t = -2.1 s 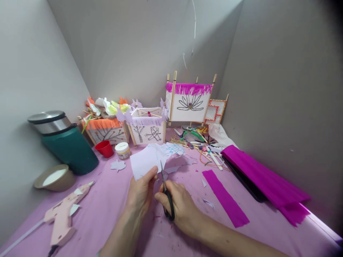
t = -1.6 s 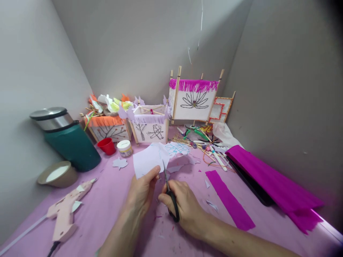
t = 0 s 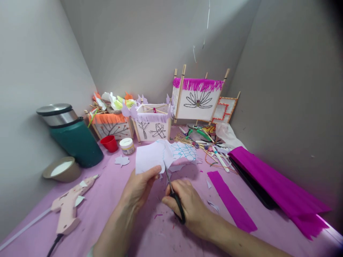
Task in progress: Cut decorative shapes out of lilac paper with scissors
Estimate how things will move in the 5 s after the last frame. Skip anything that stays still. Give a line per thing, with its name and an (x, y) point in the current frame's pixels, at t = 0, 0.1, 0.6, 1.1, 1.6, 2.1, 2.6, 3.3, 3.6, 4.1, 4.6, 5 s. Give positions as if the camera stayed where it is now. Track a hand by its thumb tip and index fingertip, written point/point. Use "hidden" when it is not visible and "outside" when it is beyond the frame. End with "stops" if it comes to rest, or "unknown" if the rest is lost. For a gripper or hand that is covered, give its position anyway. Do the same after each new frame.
black-handled scissors: (173, 193) (173, 193) (173, 194) (173, 193) (174, 193) (176, 194) (186, 174) (192, 168) (188, 171) (181, 179) (180, 187) (179, 184)
lilac paper piece: (153, 157) (153, 157) (152, 157) (152, 157) (153, 157) (152, 157) (160, 160) (171, 157) (168, 159) (157, 151) (156, 151) (161, 154)
lilac paper with blue marker lines: (184, 152) (184, 152) (185, 153) (186, 154) (188, 157) (192, 160) (191, 156) (198, 151) (193, 151) (188, 161) (188, 164) (191, 165)
left hand: (163, 167)/(156, 165) (162, 167)/(157, 164) (161, 167)/(156, 162) (161, 168)/(157, 163) (160, 169)/(156, 164) (159, 170)/(157, 160) (169, 173)/(165, 171) (178, 170)/(175, 175) (180, 172)/(177, 175) (162, 163)/(156, 169) (160, 162)/(154, 169) (166, 166)/(161, 172)
right hand: (162, 198)/(168, 201) (162, 198)/(168, 201) (162, 199)/(168, 202) (163, 199)/(169, 201) (165, 200)/(170, 201) (170, 208)/(174, 204) (174, 177)/(178, 170) (181, 169)/(185, 163) (177, 172)/(182, 166) (171, 190)/(174, 180) (174, 201)/(174, 193) (172, 195)/(175, 191)

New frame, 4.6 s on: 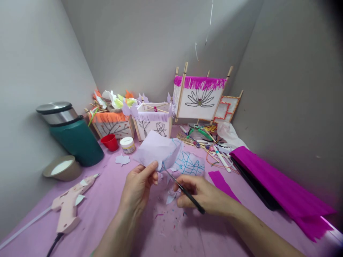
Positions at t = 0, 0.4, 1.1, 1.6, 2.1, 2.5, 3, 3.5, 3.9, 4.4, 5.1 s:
lilac paper piece: (156, 151) (162, 154) (165, 155) (165, 155) (165, 155) (165, 156) (164, 156) (165, 157) (165, 158) (168, 161) (169, 163)
lilac paper with blue marker lines: (189, 164) (193, 165) (196, 166) (196, 167) (195, 166) (192, 166) stops
left hand: (161, 162)/(155, 169) (167, 165)/(162, 171) (169, 165)/(165, 172) (170, 165)/(166, 172) (171, 166)/(165, 172) (170, 167)/(165, 175) (169, 169)/(164, 178) (170, 171)/(166, 177) (169, 173)/(165, 177) (168, 175)/(165, 179) (168, 177)/(168, 178)
right hand: (175, 202)/(175, 193) (173, 195)/(176, 191) (171, 192)/(171, 187) (169, 192)/(170, 187) (170, 192)/(173, 189) (172, 194)/(171, 188) (175, 197)/(179, 192) (178, 199)/(180, 192) (179, 202)/(180, 193) (179, 204)/(180, 191) (176, 203)/(179, 188)

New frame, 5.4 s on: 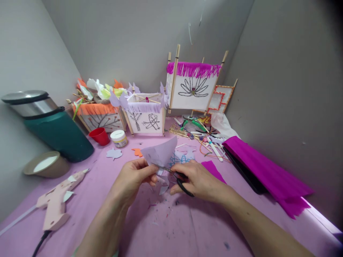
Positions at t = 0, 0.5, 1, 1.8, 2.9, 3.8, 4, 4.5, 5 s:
black-handled scissors: (176, 176) (175, 175) (175, 178) (170, 179) (169, 179) (169, 178) (169, 178) (170, 177) (171, 176)
lilac paper piece: (160, 154) (159, 153) (158, 150) (156, 148) (155, 148) (155, 149) (154, 150) (154, 153) (154, 154)
lilac paper with blue marker lines: (182, 158) (180, 157) (181, 160) (181, 160) (181, 162) (178, 162) (177, 163) (176, 163) (172, 163)
left hand: (160, 168)/(160, 169) (161, 167)/(157, 170) (161, 163)/(157, 167) (162, 161)/(158, 161) (162, 158)/(158, 160) (160, 157)/(157, 161) (159, 157)/(156, 161) (158, 159)/(154, 165) (156, 158)/(153, 164)
right hand: (168, 194)/(171, 178) (168, 192)/(171, 176) (165, 193)/(172, 184) (159, 185)/(160, 180) (157, 186)/(161, 182) (158, 186)/(162, 183) (158, 186)/(162, 182) (161, 190)/(166, 185) (162, 190)/(166, 185)

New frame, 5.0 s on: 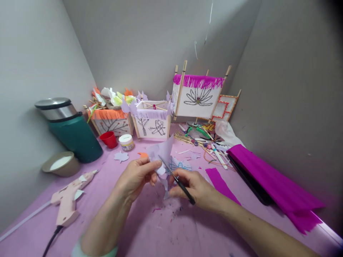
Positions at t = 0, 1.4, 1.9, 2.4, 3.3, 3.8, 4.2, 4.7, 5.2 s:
lilac paper piece: (161, 158) (162, 160) (164, 160) (165, 162) (166, 165) (167, 167) (167, 167) (167, 166) (169, 164)
lilac paper with blue marker lines: (178, 167) (172, 171) (172, 173) (171, 175) (171, 178) (171, 181) (170, 182) (169, 183) (168, 184)
left hand: (164, 162)/(159, 167) (165, 167)/(163, 171) (164, 165)/(161, 170) (163, 163)/(162, 170) (163, 166)/(160, 175) (165, 168)/(163, 178) (165, 168)/(161, 178) (165, 163)/(160, 169) (166, 163)/(162, 170)

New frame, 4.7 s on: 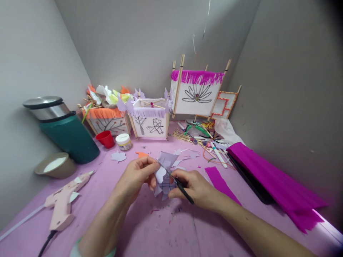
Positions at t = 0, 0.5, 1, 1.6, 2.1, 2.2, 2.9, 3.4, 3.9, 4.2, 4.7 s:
black-handled scissors: (176, 181) (175, 182) (176, 184) (176, 183) (175, 184) (175, 184) (176, 187) (175, 186) (175, 188) (174, 189) (172, 188)
lilac paper piece: (165, 167) (166, 164) (169, 163) (168, 162) (169, 159) (169, 159) (169, 165) (168, 163) (167, 165) stops
lilac paper with blue marker lines: (167, 184) (165, 186) (186, 172) (193, 174) (192, 173) (191, 174) (190, 173) (190, 174) (193, 175) (193, 176) (188, 177)
right hand: (167, 195)/(173, 189) (168, 195)/(170, 189) (165, 191)/(168, 187) (163, 192)/(175, 188) (162, 190)/(167, 184) (162, 190)/(166, 183) (162, 194)/(165, 185) (161, 193)/(177, 190) (162, 192)/(171, 189) (160, 190)/(164, 183) (157, 190)/(162, 187)

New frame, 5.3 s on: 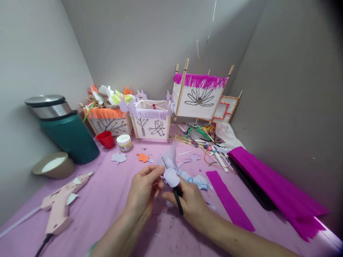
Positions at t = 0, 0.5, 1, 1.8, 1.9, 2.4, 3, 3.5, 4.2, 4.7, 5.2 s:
black-handled scissors: (175, 192) (177, 194) (192, 167) (185, 178) (186, 175) (193, 169) (173, 187) (173, 187) (174, 186) (176, 186) (177, 186)
lilac paper piece: (170, 171) (171, 176) (173, 184) (172, 193) (173, 191) (168, 171) (149, 164) (152, 162) stops
left hand: (167, 165)/(163, 171) (167, 166)/(163, 173) (173, 174)/(168, 181) (176, 183)/(173, 188) (176, 181)/(173, 185) (181, 174)/(180, 169) (158, 162)/(154, 164) (164, 165)/(161, 166) (165, 165)/(164, 163) (165, 166)/(164, 168) (165, 168)/(165, 168)
right hand: (162, 193)/(166, 188) (163, 191)/(167, 187) (180, 173)/(182, 162) (182, 187)/(178, 175) (180, 183)/(179, 170) (181, 172)/(187, 163) (163, 197)/(165, 187) (162, 197)/(163, 190) (164, 196)/(167, 192) (166, 197)/(170, 193) (165, 200)/(172, 192)

